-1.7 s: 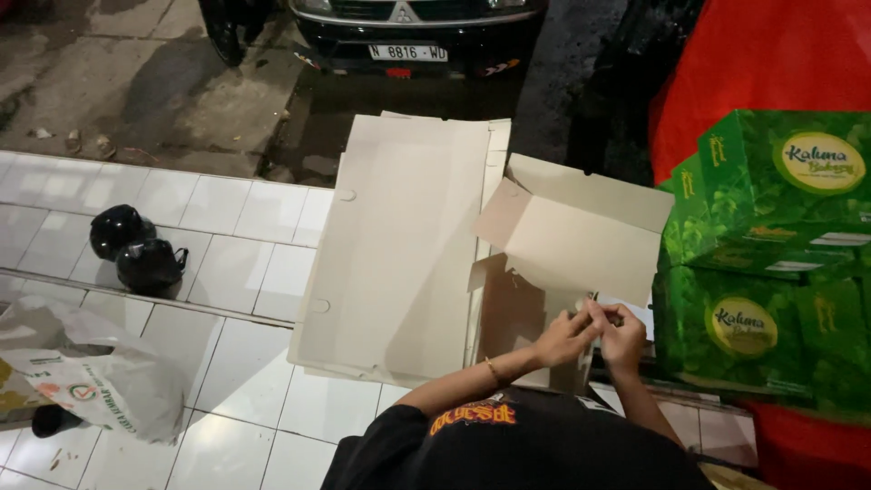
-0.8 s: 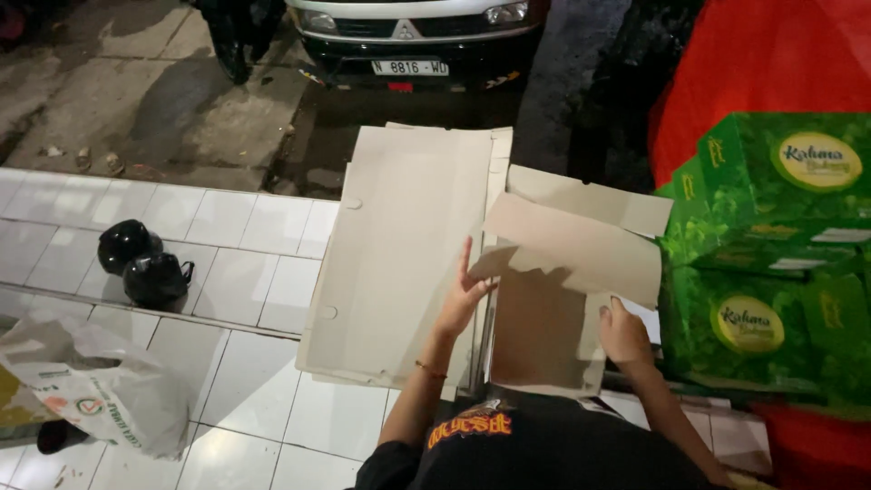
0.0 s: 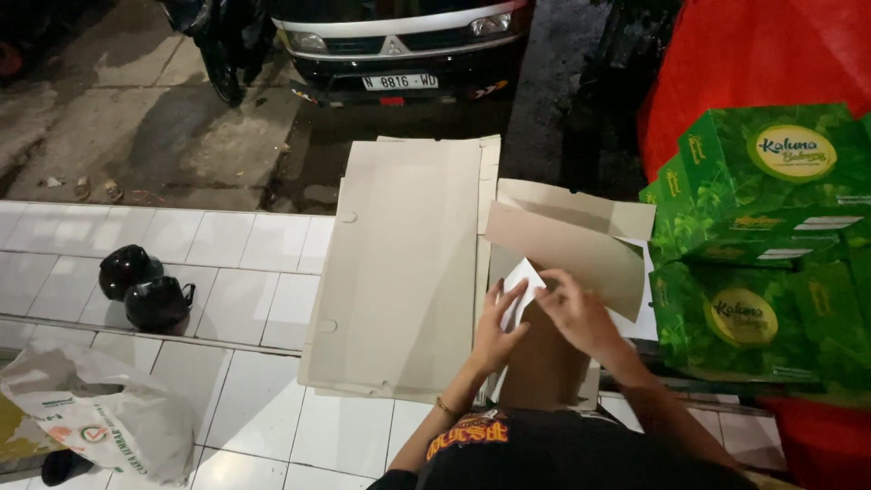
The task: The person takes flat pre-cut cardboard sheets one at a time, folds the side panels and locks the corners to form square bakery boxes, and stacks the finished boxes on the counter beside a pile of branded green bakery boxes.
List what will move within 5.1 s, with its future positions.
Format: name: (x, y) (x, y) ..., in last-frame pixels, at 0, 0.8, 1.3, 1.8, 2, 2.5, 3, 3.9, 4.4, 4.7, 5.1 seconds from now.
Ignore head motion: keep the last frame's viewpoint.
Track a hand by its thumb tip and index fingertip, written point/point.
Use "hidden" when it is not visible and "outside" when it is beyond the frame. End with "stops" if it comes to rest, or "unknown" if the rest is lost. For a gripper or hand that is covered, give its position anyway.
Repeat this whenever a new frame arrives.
green cardboard bakery box: (561, 289) (566, 278) (570, 287) (567, 288) (569, 287) (570, 289) (570, 289) (570, 291) (564, 283) (573, 280) (582, 289)
small metal stapler: hidden (483, 307) (493, 307) (506, 312) (507, 308) (503, 305) (506, 303) (470, 266) (483, 262) (492, 259) (507, 253)
left hand: (524, 327)/(523, 280) (492, 302)/(494, 311) (500, 299)/(496, 308) (513, 319)/(505, 321) (514, 314)/(502, 321) (511, 304)/(510, 319) (514, 306)/(504, 313) (481, 264)/(461, 258) (502, 231)/(508, 221) (499, 251)/(509, 215) (507, 265)/(513, 238)
right hand: (540, 286)/(549, 277) (538, 280)/(538, 268) (522, 310)/(523, 297) (522, 318)/(523, 309) (520, 318)/(522, 309) (517, 326)/(517, 309) (523, 310)/(521, 312) (521, 317)/(516, 313) (513, 326)/(514, 310) (536, 291)/(545, 281) (527, 253)/(536, 240)

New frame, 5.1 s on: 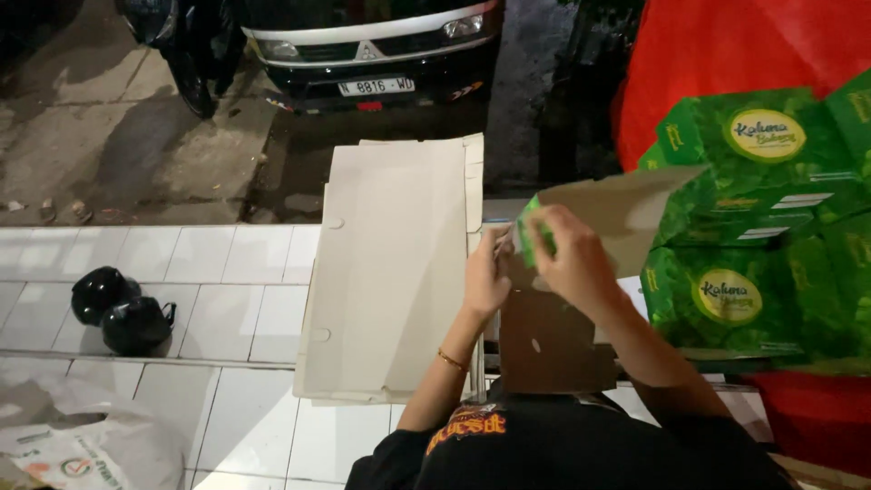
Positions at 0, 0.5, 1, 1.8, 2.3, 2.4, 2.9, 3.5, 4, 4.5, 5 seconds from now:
green cardboard bakery box: (578, 272) (575, 273) (567, 273) (573, 273) (581, 274) (582, 275) (583, 283) (556, 270) (568, 269) (577, 264) (571, 271)
small metal stapler: (502, 242) (497, 248) (503, 253) (510, 256) (510, 260) (509, 264) (499, 254) (586, 280) (677, 307) (644, 281) (646, 289)
left hand: (503, 255)/(507, 227) (500, 249)/(495, 245) (507, 253)/(504, 249) (517, 257)/(504, 253) (520, 265)/(514, 254) (519, 267)/(511, 254) (509, 251)/(504, 240) (570, 269)/(573, 252) (571, 275)/(575, 265) (600, 292)/(610, 284) (610, 293)/(611, 270)
right hand: (524, 239)/(531, 226) (515, 262)/(524, 251) (513, 270)/(520, 262) (533, 258)/(530, 247) (538, 246)/(542, 238) (538, 249)/(543, 240) (676, 266)/(745, 266) (632, 291)/(637, 275) (652, 280)/(659, 282) (631, 288)/(643, 280) (631, 291)/(637, 283)

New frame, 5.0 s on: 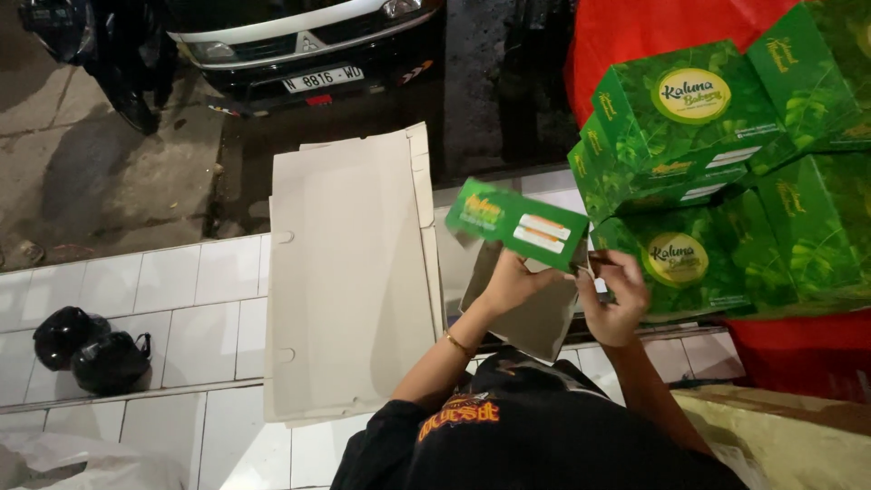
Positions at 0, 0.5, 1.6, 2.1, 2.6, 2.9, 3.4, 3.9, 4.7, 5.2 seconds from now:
green cardboard bakery box: (524, 259) (513, 270) (515, 254) (399, 297) (408, 299) (427, 286) (480, 271) (547, 281) (688, 258) (690, 255)
left hand: (564, 276)/(563, 253) (574, 285)/(578, 261) (451, 286)/(436, 262) (319, 305)/(347, 288) (367, 317)/(368, 306) (388, 314)/(374, 301) (443, 317)/(425, 291) (503, 328)/(472, 263) (652, 307)/(599, 243) (621, 292)/(580, 235)
right hand: (582, 273)/(587, 264) (594, 285)/(594, 281) (550, 255)/(552, 253) (447, 261)/(434, 242) (475, 277)/(471, 267) (481, 294)/(494, 274) (536, 291)/(537, 258) (611, 319)/(616, 287) (725, 334)/(746, 317) (665, 334)/(689, 322)

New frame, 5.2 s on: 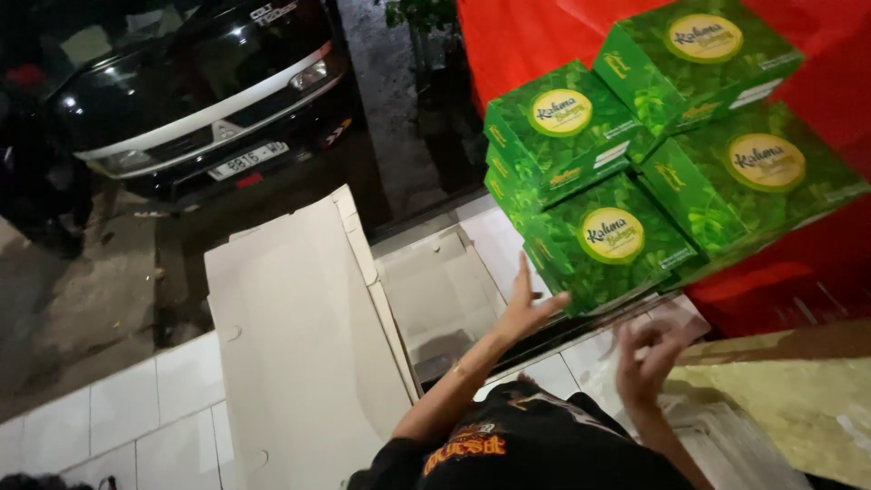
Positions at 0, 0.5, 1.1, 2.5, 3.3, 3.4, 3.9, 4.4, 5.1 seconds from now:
pre-cut cardboard box sheet: (306, 351) (306, 351) (310, 355) (414, 276) (412, 285) (414, 282) (423, 264) (432, 262) (447, 271)
left hand: (562, 298)/(513, 254) (416, 435)/(366, 392) (370, 444)/(363, 428) (465, 382)/(457, 348) (483, 342)/(472, 345) (489, 347)/(477, 353) (418, 369)/(387, 355) (438, 376)/(372, 353) (442, 393)/(422, 342)
right hand: (612, 326)/(630, 308) (455, 373)/(449, 363) (435, 377)/(429, 365) (515, 309)/(508, 295) (527, 331)/(529, 318) (512, 347)/(512, 327) (494, 347)/(482, 329) (496, 355)/(487, 347) (519, 356)/(500, 351)

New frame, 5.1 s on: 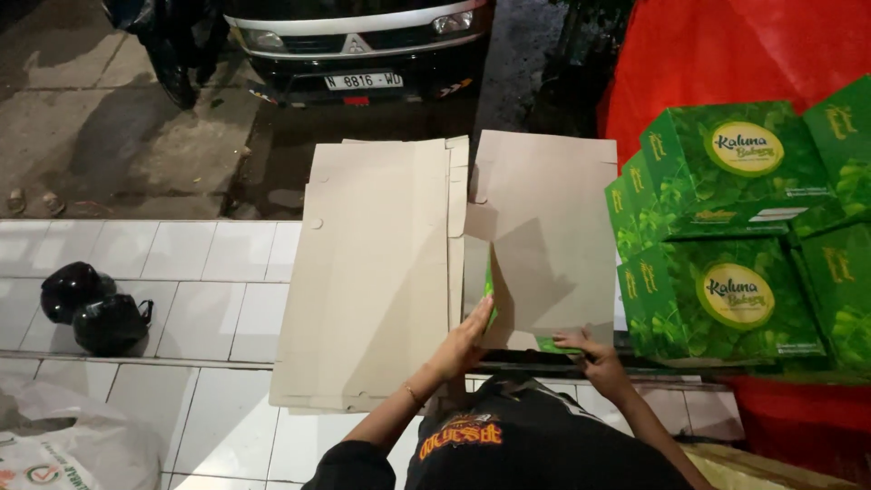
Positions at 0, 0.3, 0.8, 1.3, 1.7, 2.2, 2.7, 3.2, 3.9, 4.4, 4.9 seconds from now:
pre-cut cardboard box sheet: (542, 248) (540, 240) (536, 234) (535, 243) (535, 253) (543, 277) (560, 269) (520, 271) (515, 265) (518, 259) (517, 251)
left hand: (491, 356)/(495, 302) (511, 329)/(486, 274) (501, 310)/(525, 286) (484, 318)/(508, 303) (483, 284)/(490, 306) (507, 291)/(511, 268) (531, 319)/(542, 305) (492, 295)/(480, 281) (515, 288)/(490, 253) (526, 299)/(498, 261) (520, 346)/(491, 293)
right hand: (573, 357)/(557, 344) (577, 345)/(569, 336) (592, 326)/(589, 318) (583, 346)/(574, 336) (582, 371)/(567, 361) (583, 332)/(613, 310) (588, 329)/(607, 310) (554, 315)/(566, 287) (506, 344)/(520, 299) (567, 256)/(578, 251) (526, 300)/(548, 267)

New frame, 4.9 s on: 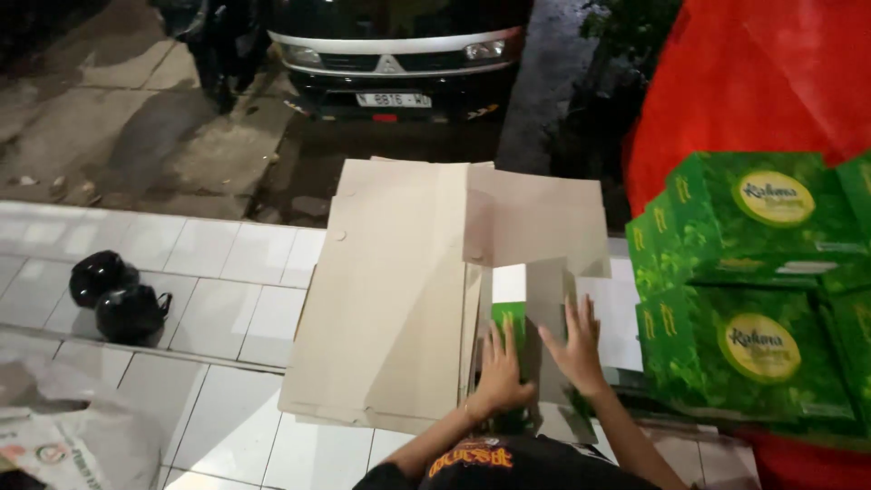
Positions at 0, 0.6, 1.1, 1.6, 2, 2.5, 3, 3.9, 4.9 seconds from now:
pre-cut cardboard box sheet: (533, 283) (548, 290) (548, 294) (555, 296) (561, 291) (555, 289) (550, 292) (557, 288) (551, 285)
left hand: (532, 381)/(505, 324) (486, 345)/(484, 349) (500, 380)/(495, 387) (527, 389)/(518, 399) (521, 374)/(517, 386) (523, 376)/(524, 386) (525, 375)/(507, 376) (522, 365)/(508, 363) (577, 407)/(554, 399)
right hand: (540, 334)/(564, 302) (495, 412)/(507, 375) (531, 437)/(555, 398) (538, 391)/(544, 389) (536, 396)/(540, 387) (532, 393)/(535, 388) (528, 376)/(529, 373) (569, 354)/(583, 338) (587, 365)/(584, 362)

